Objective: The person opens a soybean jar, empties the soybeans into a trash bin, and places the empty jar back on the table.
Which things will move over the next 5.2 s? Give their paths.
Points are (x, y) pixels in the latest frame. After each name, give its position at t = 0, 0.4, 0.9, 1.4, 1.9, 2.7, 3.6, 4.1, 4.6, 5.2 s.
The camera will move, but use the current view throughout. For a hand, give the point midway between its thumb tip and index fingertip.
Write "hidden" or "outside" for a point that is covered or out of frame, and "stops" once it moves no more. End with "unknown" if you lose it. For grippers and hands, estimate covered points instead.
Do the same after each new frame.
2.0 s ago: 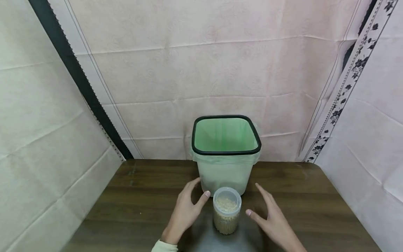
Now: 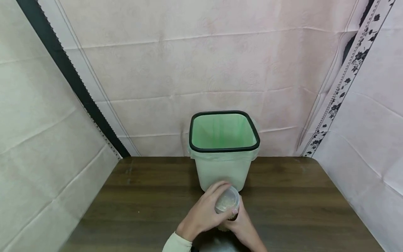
round translucent jar lid: (226, 199) (225, 198) (226, 200) (226, 199) (226, 200) (226, 199) (201, 210) (203, 218) stops
left hand: (234, 197) (222, 203) (237, 200) (228, 200) (232, 200) (229, 199) (204, 209) (207, 218) (196, 176) (189, 135)

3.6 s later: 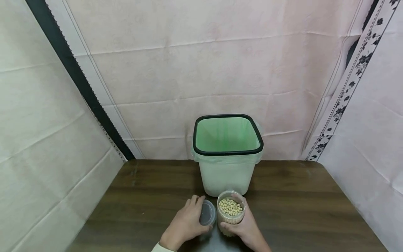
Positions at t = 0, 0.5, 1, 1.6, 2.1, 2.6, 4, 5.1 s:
clear plastic jar: (230, 213) (232, 214) (232, 213) (232, 213) (233, 213) (239, 218) (283, 127) (273, 125)
round translucent jar lid: (205, 213) (206, 221) stops
left hand: (207, 211) (210, 222) (200, 178) (193, 137) stops
right hand: (226, 208) (228, 208) (228, 208) (228, 209) (227, 209) (234, 212) (273, 119) (259, 123)

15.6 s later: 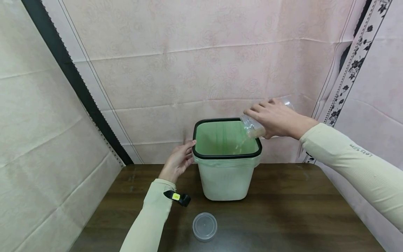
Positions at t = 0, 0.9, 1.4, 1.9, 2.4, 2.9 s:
clear plastic jar: (267, 118) (263, 118) (257, 120) (262, 108) (266, 122) (266, 150)
right hand: (252, 126) (250, 126) (247, 127) (247, 118) (251, 128) (261, 150)

